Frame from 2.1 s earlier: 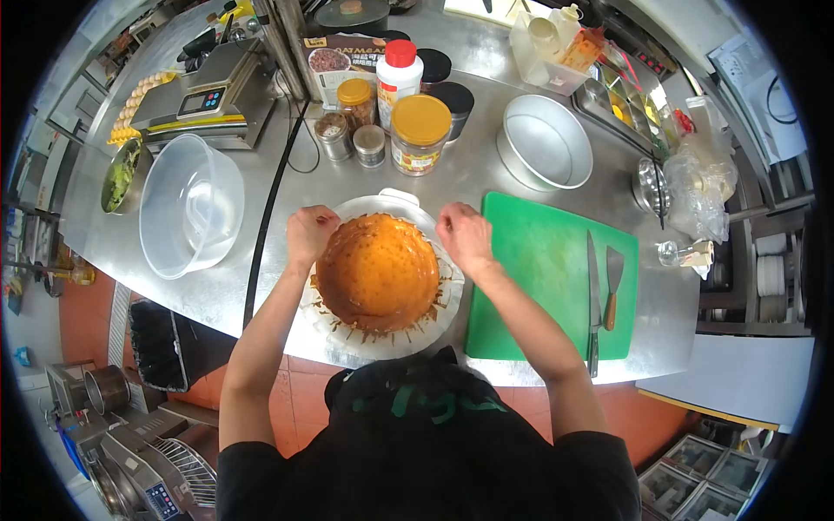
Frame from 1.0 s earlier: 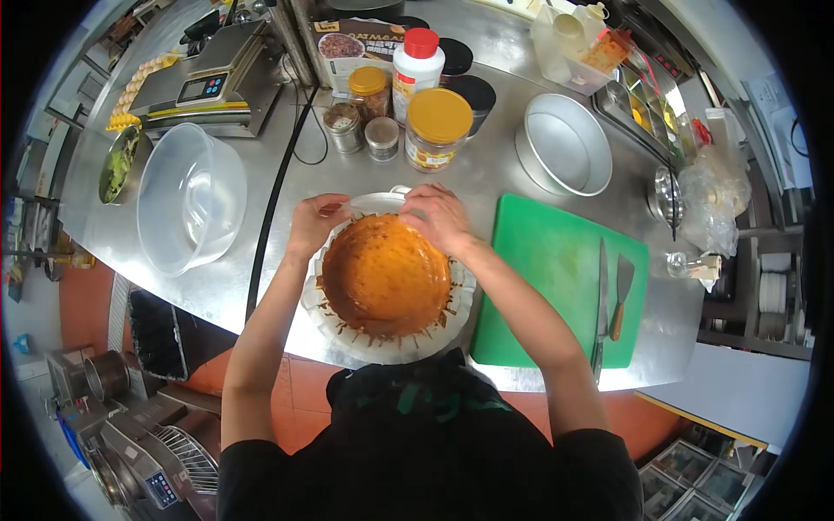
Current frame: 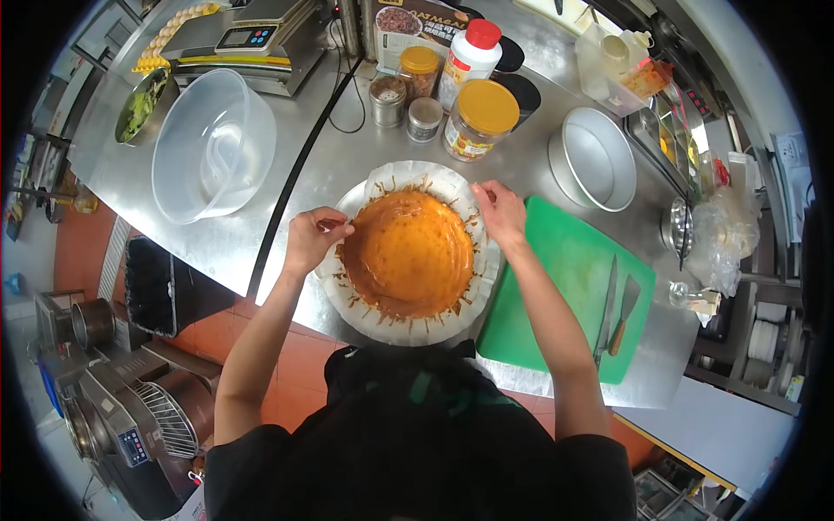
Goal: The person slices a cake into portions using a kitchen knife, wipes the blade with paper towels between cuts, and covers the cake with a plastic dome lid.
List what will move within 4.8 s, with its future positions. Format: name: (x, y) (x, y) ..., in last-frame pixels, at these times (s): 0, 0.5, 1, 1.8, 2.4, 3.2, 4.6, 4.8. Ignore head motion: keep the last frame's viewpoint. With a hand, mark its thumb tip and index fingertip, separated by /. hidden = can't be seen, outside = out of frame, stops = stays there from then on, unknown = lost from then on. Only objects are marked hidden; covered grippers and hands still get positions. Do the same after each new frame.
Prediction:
black-handled kitchen knife: (606, 317) (606, 317) (606, 317) (606, 317) (606, 317) (591, 338) (382, 301) (385, 303)
left hand: (350, 228)/(344, 220) (312, 211)/(311, 218) (319, 241)/(315, 243) (335, 287)/(327, 295) (336, 288)/(328, 292) (338, 293)/(330, 288) (361, 341)/(368, 311) (367, 346)/(373, 313)
right hand: (475, 188)/(481, 194) (497, 239)/(504, 247) (488, 256)/(490, 261) (475, 305)/(484, 310) (478, 307)/(479, 310) (574, 367)/(583, 366) (360, 343)/(346, 345) (368, 343)/(355, 338)

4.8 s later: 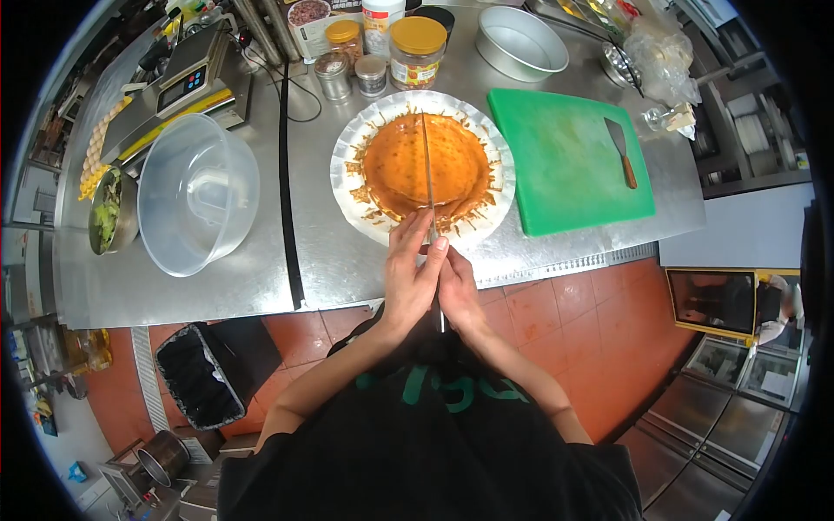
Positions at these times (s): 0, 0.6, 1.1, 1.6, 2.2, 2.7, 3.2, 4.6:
black-handled kitchen knife: (431, 211) (434, 207) (434, 205) (431, 187) (427, 178) (424, 175) (426, 203) (426, 211)
right hand: (440, 244)/(424, 255) (443, 237)/(425, 247) (440, 236)/(426, 250) (437, 231)/(422, 247) (433, 229)/(422, 245) (428, 221)/(414, 238) (423, 222)/(425, 235) (429, 252)/(442, 251)

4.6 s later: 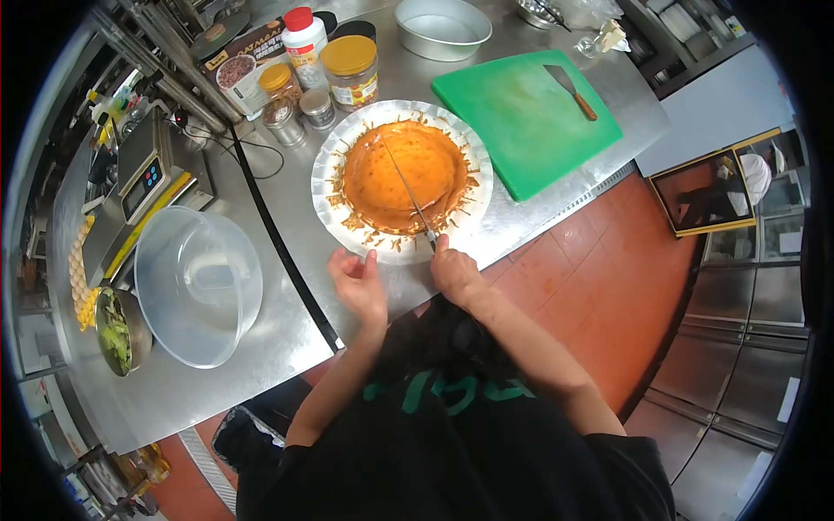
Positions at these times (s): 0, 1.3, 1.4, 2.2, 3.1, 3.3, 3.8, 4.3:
black-handled kitchen knife: (420, 215) (423, 209) (421, 209) (425, 212) (426, 212) (427, 210) (435, 221) (444, 238)
left hand: (374, 259)/(344, 251) (406, 255)/(409, 270) (408, 250)/(413, 263) (403, 198)/(417, 229) (420, 244)/(410, 244) (425, 241)/(417, 247) (417, 238)/(413, 237) (418, 239)/(413, 238)
right hand: (437, 252)/(447, 246) (449, 255)/(449, 245) (449, 256)/(450, 245) (450, 256)/(450, 247) (450, 255)/(450, 247) (452, 255)/(452, 246) (457, 260)/(456, 252) (474, 288)/(475, 281)

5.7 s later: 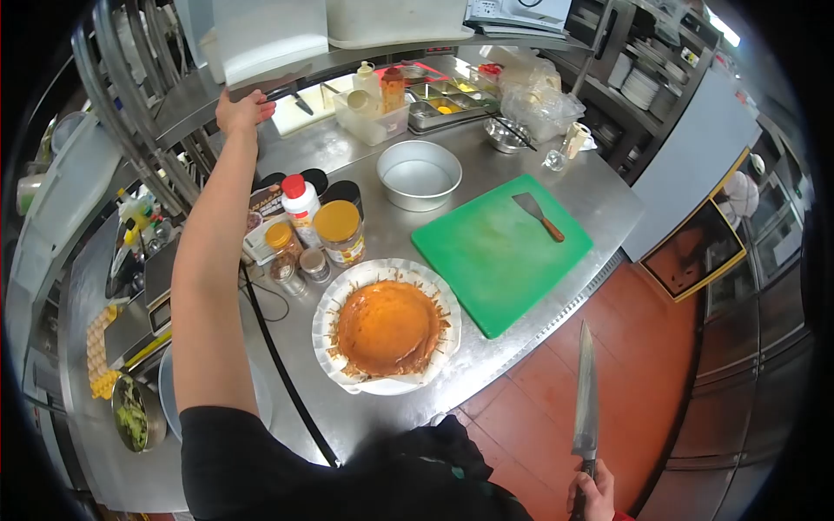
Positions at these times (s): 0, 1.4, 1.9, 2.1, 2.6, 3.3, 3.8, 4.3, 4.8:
black-handled kitchen knife: (586, 417) (559, 391) (569, 395) (566, 368) (572, 377) (543, 393) (566, 337) (518, 348) (516, 338)
white paper towels: hidden (295, 98) (369, 210) (457, 332) (567, 371) (542, 353) (523, 359) (512, 342) (511, 354)
left hand: (257, 91)/(246, 85) (263, 99)/(242, 89) (360, 219)/(352, 220) (454, 296)/(457, 289) (542, 333)/(569, 341) (542, 368)/(542, 346) (518, 360)/(522, 352) (487, 316)/(513, 317) (508, 354)/(510, 343)
right hand: (584, 470)/(580, 467) (561, 443)/(558, 441) (565, 443)/(560, 440) (566, 432)/(553, 427) (562, 427)/(547, 421) (532, 439)/(522, 433) (535, 415)/(563, 388) (515, 433)/(521, 395) (514, 425)/(520, 391)

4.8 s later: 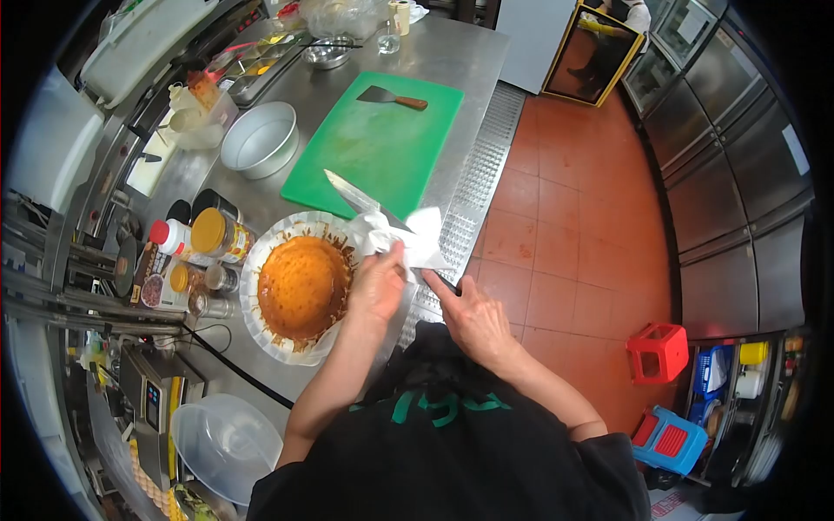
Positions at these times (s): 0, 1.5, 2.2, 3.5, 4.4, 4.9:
black-handled kitchen knife: (390, 221) (522, 224) (448, 246) (434, 223) (425, 217) (441, 265)
white paper towels: (401, 240) (438, 241) (437, 268) (434, 297) (429, 255) (350, 206)
left hand: (394, 242)/(396, 229) (437, 253)/(438, 230) (399, 233)/(432, 226) (411, 258)/(424, 246) (398, 221)/(430, 211) (308, 199)/(329, 186)
right hand: (454, 310)/(429, 272) (570, 312)/(539, 275) (488, 308)/(479, 298) (486, 282)/(471, 276) (483, 290)/(476, 259) (503, 337)/(489, 312)

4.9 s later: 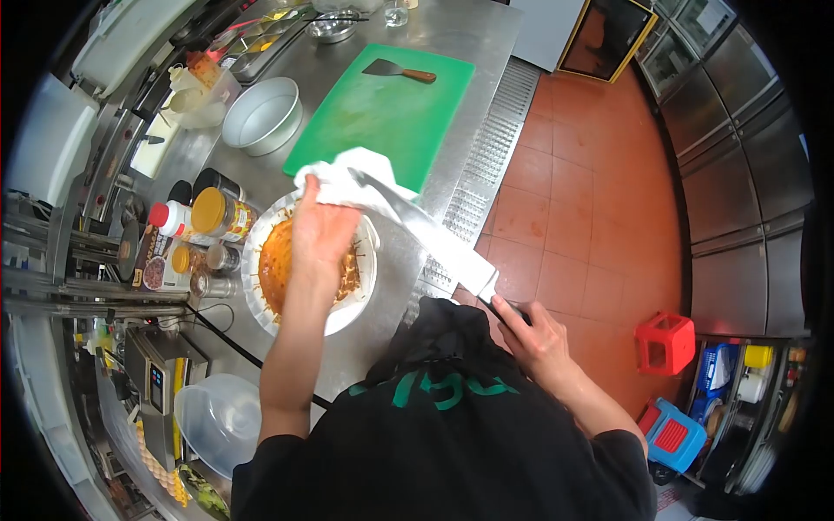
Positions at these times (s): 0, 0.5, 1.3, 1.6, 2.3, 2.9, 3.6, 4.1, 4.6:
round golden cake in parchment liner: (287, 267) (287, 267) (287, 267) (287, 267) (287, 267) (287, 267) (287, 267) (292, 279) (280, 297)
white plastic cake tray: (353, 306) (353, 306) (353, 306) (353, 306) (353, 306) (353, 306) (353, 306) (334, 323) (265, 351)
black-handled kitchen knife: (444, 247) (498, 299) (507, 238) (483, 206) (339, 274) (478, 520) (439, 330) (384, 126) (377, 178)
white paper towels: (349, 182) (476, 252) (345, 169) (386, 193) (355, 403) (512, 464) hidden hidden hidden
left hand: (304, 176)/(327, 162) (474, 281)/(506, 257) (337, 174)/(342, 153) (341, 176)/(367, 167) (329, 436)/(329, 407) (514, 477)/(507, 475) (433, 435)/(437, 427) (345, 324)/(333, 336) (297, 348)/(280, 342)
right hand: (508, 327)/(495, 300) (540, 331)/(512, 303) (589, 328)/(578, 291) (563, 294)/(528, 276) (432, 249)/(427, 264) (500, 499)/(495, 497) (512, 370)/(490, 345) (414, 186)/(424, 195) (404, 237)/(413, 244)

